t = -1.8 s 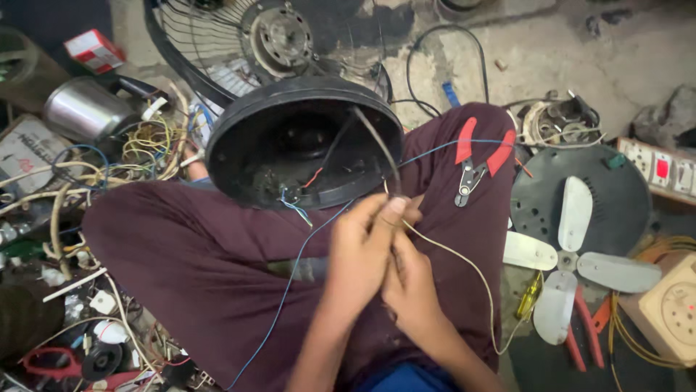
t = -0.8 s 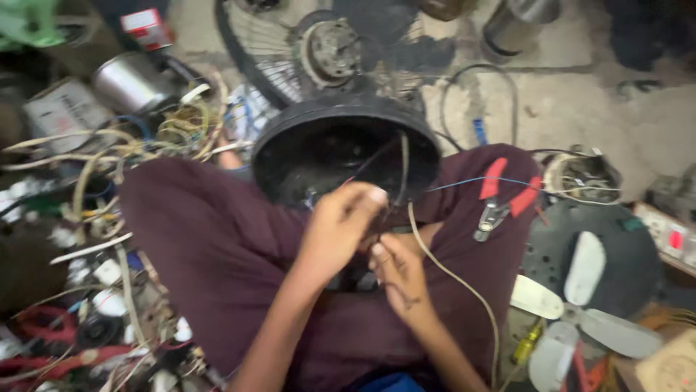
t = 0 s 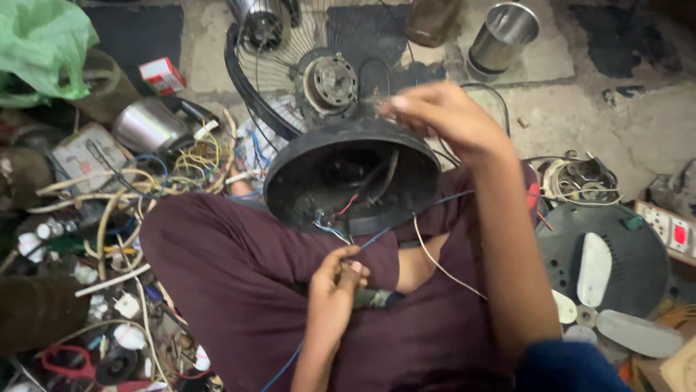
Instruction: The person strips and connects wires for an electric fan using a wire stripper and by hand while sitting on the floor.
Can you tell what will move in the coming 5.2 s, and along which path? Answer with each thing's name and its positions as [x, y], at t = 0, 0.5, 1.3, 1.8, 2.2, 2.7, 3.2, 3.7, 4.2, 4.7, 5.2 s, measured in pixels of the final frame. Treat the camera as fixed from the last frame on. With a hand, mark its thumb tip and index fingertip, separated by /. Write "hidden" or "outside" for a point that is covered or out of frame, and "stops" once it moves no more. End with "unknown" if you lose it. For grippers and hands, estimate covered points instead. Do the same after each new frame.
red-handled wire stripper: [533, 196] [533, 196] [533, 196] [533, 196] [533, 196] [533, 196] [533, 196] [533, 196] [504, 198] [517, 249] [516, 248]
black power cord: [386, 180] [350, 164] [332, 168] [341, 180] [347, 175] [344, 174] [351, 176] [352, 175] [350, 166] [355, 150] [380, 161]
left hand: [355, 263]/[358, 248] [322, 232]/[333, 236] [345, 255]/[346, 267] [361, 256]/[364, 265] [357, 246]/[351, 248] [373, 235]/[375, 238] [402, 231]/[402, 239] [406, 230]/[410, 238] [380, 226]/[393, 226] [358, 223]/[364, 180] [455, 193]/[444, 195]
right hand: [403, 94]/[398, 104] [446, 46]/[440, 54] [469, 146]/[461, 152] [373, 252]/[372, 251] [383, 238]/[382, 240] [383, 248]/[380, 248] [422, 252]/[412, 267] [449, 239]/[428, 251] [531, 209]/[482, 185] [499, 262]/[485, 242] [498, 274]/[486, 249]

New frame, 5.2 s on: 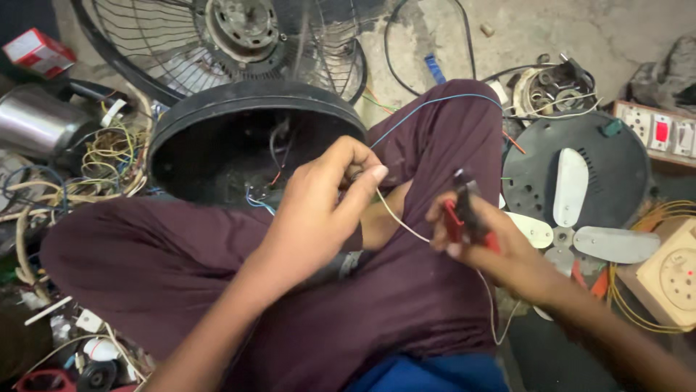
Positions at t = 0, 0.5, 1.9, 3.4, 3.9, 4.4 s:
red-handled wire stripper: [468, 216] [437, 204] [433, 203] [461, 191] [426, 194] [429, 203]
black power cord: [275, 147] [287, 170] [287, 171] [303, 152] [302, 155] [294, 148]
left hand: [377, 172]/[368, 173] [398, 180]/[400, 200] [379, 173]/[385, 164] [382, 168]/[387, 160] [386, 175]/[392, 170] [378, 194]/[383, 202]
right hand: [450, 249]/[437, 218] [431, 230]/[432, 169] [417, 225]/[431, 165] [416, 201]/[426, 171] [410, 216]/[427, 160] [421, 231]/[409, 177]

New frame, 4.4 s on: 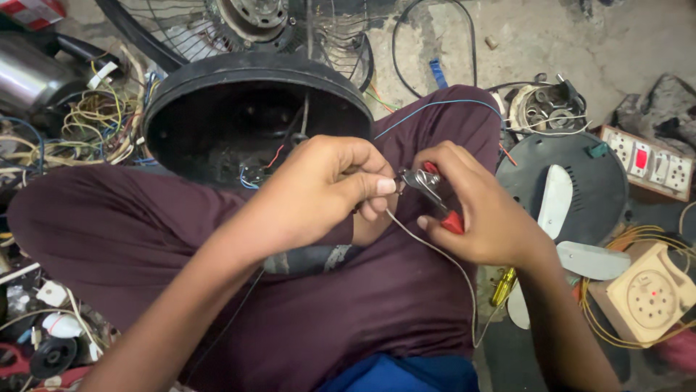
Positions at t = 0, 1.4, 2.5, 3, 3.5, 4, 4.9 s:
red-handled wire stripper: [435, 196] [420, 213] [412, 206] [419, 194] [409, 195] [414, 187] [433, 194]
black power cord: [303, 125] [255, 142] [291, 137] [309, 93] [298, 67] [301, 60] [286, 145]
left hand: [386, 182]/[389, 191] [386, 210]/[350, 197] [366, 143]/[382, 108] [374, 144]/[377, 133] [388, 152]/[376, 136] [383, 154]/[373, 118] [408, 193]/[374, 180]
right hand: [422, 225]/[417, 168] [413, 251]/[397, 216] [385, 239]/[393, 203] [397, 219]/[415, 168] [388, 219]/[417, 164] [388, 216]/[398, 179] [417, 234]/[414, 194]

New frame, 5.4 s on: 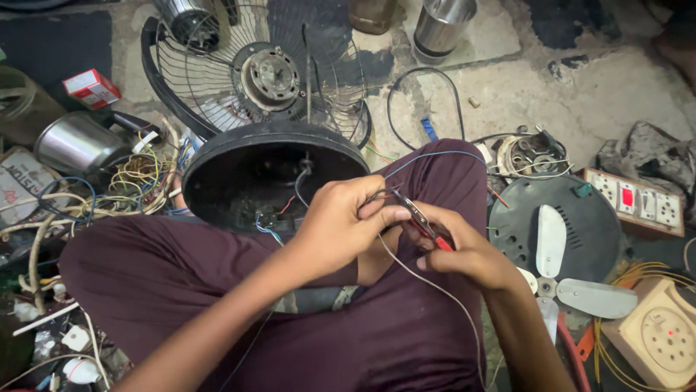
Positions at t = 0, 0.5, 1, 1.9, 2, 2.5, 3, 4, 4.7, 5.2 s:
red-handled wire stripper: [424, 225] [419, 220] [443, 212] [426, 224] stops
black power cord: [303, 174] [324, 177] [345, 174] [334, 179] [334, 180] [275, 186] [272, 191] [286, 185] [297, 182] [295, 184]
left hand: [405, 213]/[360, 215] [407, 198]/[368, 222] [414, 179]/[389, 213] [402, 186]/[402, 212] [405, 187]/[401, 211] [264, 264]/[272, 251] [264, 247]/[262, 235] [291, 230]/[288, 224] [316, 223]/[312, 217] [315, 223]/[310, 214]
right hand: [429, 265]/[395, 223] [412, 263]/[393, 223] [420, 220]/[418, 197] [433, 193]/[431, 176] [427, 188]/[426, 177] [428, 192]/[429, 189] [297, 206]/[302, 199] [312, 222]/[311, 215] [331, 227]/[333, 221] [330, 230]/[330, 223]

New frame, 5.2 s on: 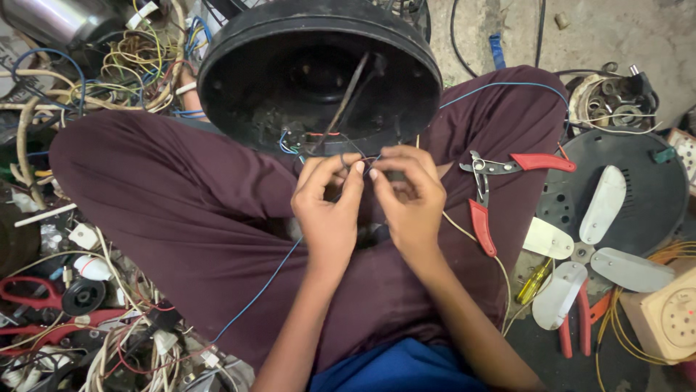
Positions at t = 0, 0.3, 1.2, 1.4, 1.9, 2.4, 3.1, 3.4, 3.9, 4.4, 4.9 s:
left hand: [360, 167]/[355, 154] [351, 171]/[360, 167] [367, 171]/[368, 185] [364, 167]/[366, 180] [365, 164]/[369, 180] [368, 157]/[368, 160] [363, 161]/[366, 159] [365, 160]/[368, 161] [364, 160]/[367, 161] [364, 161]/[368, 164] [358, 159]/[366, 168]
right hand: [374, 175]/[376, 168] [405, 165]/[411, 148] [377, 176]/[379, 168] [377, 175]/[381, 167] [377, 172]/[382, 163] [377, 168]/[381, 157] [383, 155]/[391, 179] [379, 169]/[382, 158] [391, 164]/[388, 169] [382, 154]/[389, 172] [376, 160]/[377, 154]

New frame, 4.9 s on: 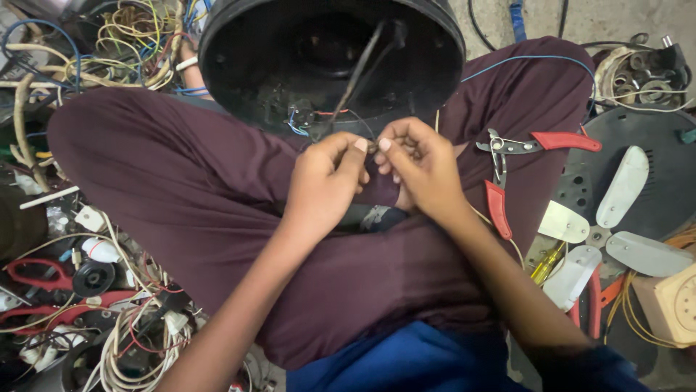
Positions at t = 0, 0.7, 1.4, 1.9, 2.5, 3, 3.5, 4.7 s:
black power cord: [347, 95] [354, 88] [298, 79] [309, 88] [315, 76] [317, 77] [332, 83] [318, 75]
blue and white fan lead wires: [298, 127] [298, 127] [307, 134] [309, 140] [314, 135] [304, 134] [303, 135] [297, 140]
left hand: [363, 142]/[371, 152] [359, 159]/[357, 149] [303, 154]/[298, 143] [324, 158]/[322, 147] [320, 151]/[318, 142] [316, 155]/[314, 140] [307, 157]/[309, 143] [312, 151]/[316, 148]
right hand: [382, 144]/[382, 138] [384, 147]/[381, 143] [327, 163]/[324, 155] [343, 164]/[344, 159] [337, 167]/[339, 158] [345, 162]/[352, 144] [350, 141]/[362, 124] [331, 166]/[333, 154]

